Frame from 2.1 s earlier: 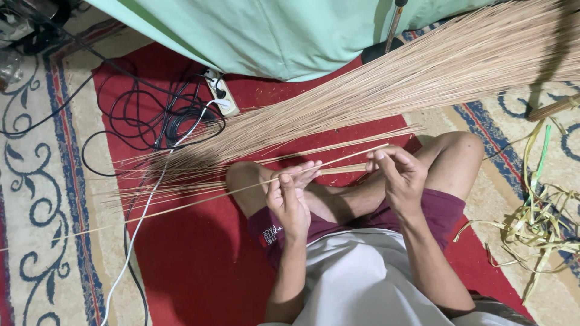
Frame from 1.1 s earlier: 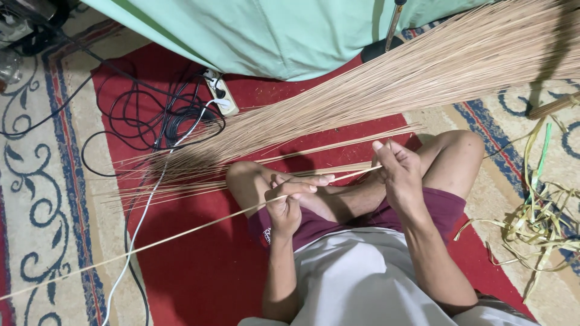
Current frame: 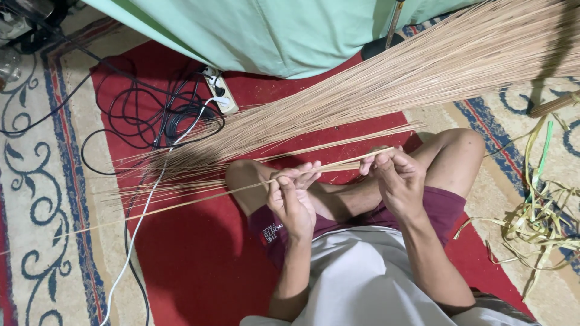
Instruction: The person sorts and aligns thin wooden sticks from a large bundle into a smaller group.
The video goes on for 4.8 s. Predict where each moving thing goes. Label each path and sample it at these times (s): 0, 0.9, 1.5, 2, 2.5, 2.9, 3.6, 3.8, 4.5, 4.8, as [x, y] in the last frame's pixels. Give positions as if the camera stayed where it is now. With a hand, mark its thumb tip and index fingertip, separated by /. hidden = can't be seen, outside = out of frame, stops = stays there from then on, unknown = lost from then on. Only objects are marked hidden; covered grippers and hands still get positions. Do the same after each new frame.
thin wooden stick: [201, 200] [200, 208] [198, 202] [195, 189] [228, 172] [270, 159] hidden hidden hidden hidden
left hand: [281, 179]/[297, 175] [281, 178]/[295, 174] [278, 179]/[294, 174] [288, 174]/[303, 169] [289, 152]/[297, 150] [209, 157]/[214, 160] [301, 168]/[295, 150] [295, 163]/[294, 148] [307, 153]/[296, 145] [295, 134]/[288, 135]
right hand: [376, 154]/[364, 162] [376, 150]/[368, 155] [374, 153]/[368, 150] [375, 150]/[370, 173] [375, 144]/[376, 148] [425, 119]/[432, 120] [386, 140]/[385, 129] [389, 137]/[389, 135] [371, 104]/[369, 110] [382, 96]/[380, 101]

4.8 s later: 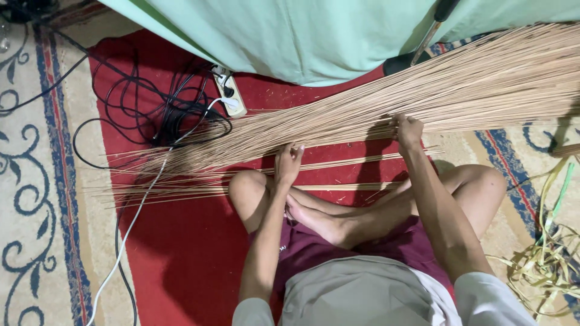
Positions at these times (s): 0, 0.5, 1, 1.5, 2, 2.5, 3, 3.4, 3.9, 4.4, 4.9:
thin wooden stick: [385, 121] [385, 127] [379, 143] [358, 157] [361, 166] [396, 171] [398, 172] [371, 177] [347, 185] [322, 186] [300, 189]
left hand: [303, 145]/[295, 144] [300, 148]/[316, 149] [294, 164]/[310, 158] [282, 171]/[296, 166] [280, 189]/[300, 182] [294, 194]/[314, 190] [289, 197]/[312, 193] [291, 196]/[314, 189] [283, 199]/[305, 193] [265, 191]/[288, 188] [262, 191]/[283, 190]
right hand: [397, 115]/[394, 119] [408, 117]/[408, 124] [392, 128]/[388, 133] [356, 152]/[350, 154] [320, 172]/[316, 178] [317, 185]/[308, 170] [337, 177]/[330, 164] [337, 180]/[329, 171] [356, 176]/[347, 163] [349, 177]/[345, 164] [359, 178]/[355, 167]

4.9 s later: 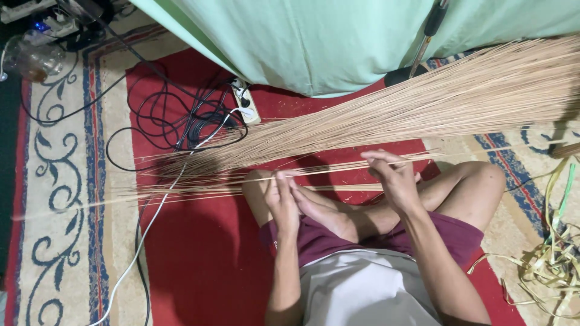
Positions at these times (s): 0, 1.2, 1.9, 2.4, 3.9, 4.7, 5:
thin wooden stick: [313, 173] [297, 176] [286, 179] [272, 179] [255, 182] [283, 189] [288, 182]
left hand: [279, 173]/[298, 175] [303, 171]/[322, 173] [309, 171]/[329, 174] [298, 171]/[321, 171] [315, 171]/[336, 172] [335, 177]/[343, 174] [328, 175]/[337, 173]
right hand: [367, 162]/[363, 152] [373, 163]/[367, 149] [376, 162]/[373, 145] [386, 157]/[381, 144] [385, 160]/[372, 163] [358, 172]/[354, 176] [352, 182]/[348, 183]

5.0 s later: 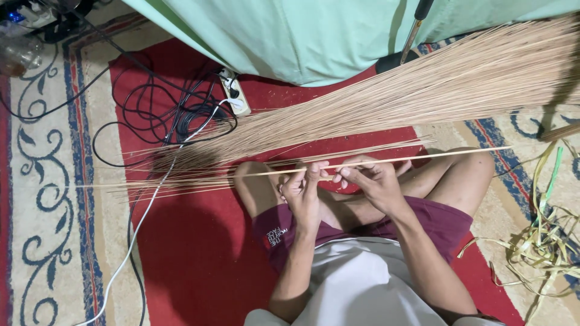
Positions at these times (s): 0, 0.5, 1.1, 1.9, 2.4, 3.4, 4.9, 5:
thin wooden stick: [276, 172] [277, 172] [269, 173] [235, 178] [226, 176] [218, 182] [220, 174] [211, 181]
left hand: [317, 164]/[325, 162] [315, 162]/[323, 162] [295, 164]/[314, 165] [286, 166]/[297, 166] [288, 164]/[298, 165] [291, 161]/[303, 162] [296, 164]/[311, 166] [300, 165]/[315, 166]
right hand: [340, 171]/[337, 171] [345, 168]/[337, 168] [370, 153]/[360, 161] [375, 160]/[363, 151] [376, 159]/[374, 163] [376, 164]/[373, 131] [379, 159]/[367, 168] [382, 155]/[370, 164]

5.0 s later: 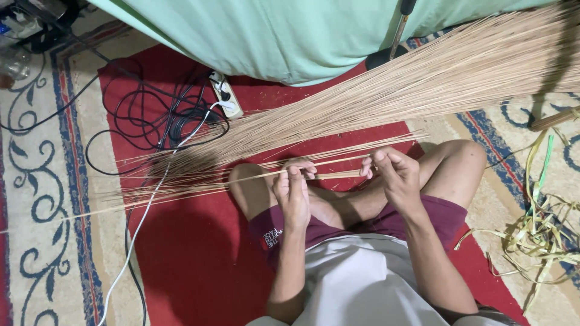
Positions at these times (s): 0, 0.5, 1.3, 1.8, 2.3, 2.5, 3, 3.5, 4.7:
thin wooden stick: [204, 187] [199, 177] [215, 169] [269, 162] hidden hidden hidden hidden hidden
small bunch of thin wooden sticks: [304, 157] [304, 157] [304, 157] [304, 157] [295, 151] [295, 155] [291, 152] stops
left hand: [292, 166]/[308, 166] [280, 166]/[299, 167] [298, 156]/[307, 150] [217, 162]/[219, 166] [295, 163]/[293, 153] [293, 169]/[294, 163] [293, 165]/[293, 161] stops
right hand: [375, 152]/[363, 162] [360, 165]/[356, 157] [366, 153]/[372, 155] [420, 134]/[426, 131] [382, 152]/[379, 138] [381, 147]/[380, 143] [382, 145]/[383, 142] [378, 144]/[380, 140] [376, 144]/[377, 140]

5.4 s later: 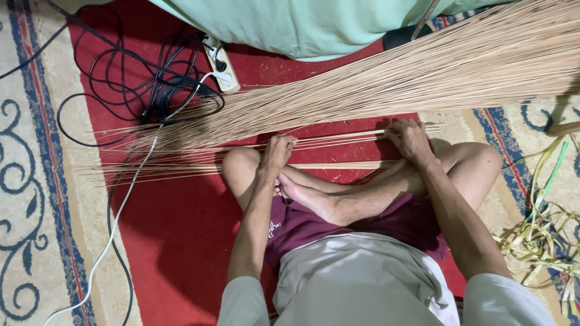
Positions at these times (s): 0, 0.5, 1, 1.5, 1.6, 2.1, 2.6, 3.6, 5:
left hand: [293, 147]/[299, 144] [293, 146]/[299, 142] [295, 146]/[299, 142] [295, 144]/[300, 140] [294, 145]/[300, 141] [295, 144]/[301, 140] [293, 144]/[297, 140] [301, 139]/[294, 133] [281, 119]/[299, 123]
right hand: [387, 136]/[387, 129] [383, 138]/[386, 128] [386, 134]/[386, 131] [385, 136]/[385, 131] [382, 137]/[383, 132] [383, 134]/[382, 131] [384, 133]/[384, 131] [374, 121]/[386, 123] [413, 78]/[410, 89]

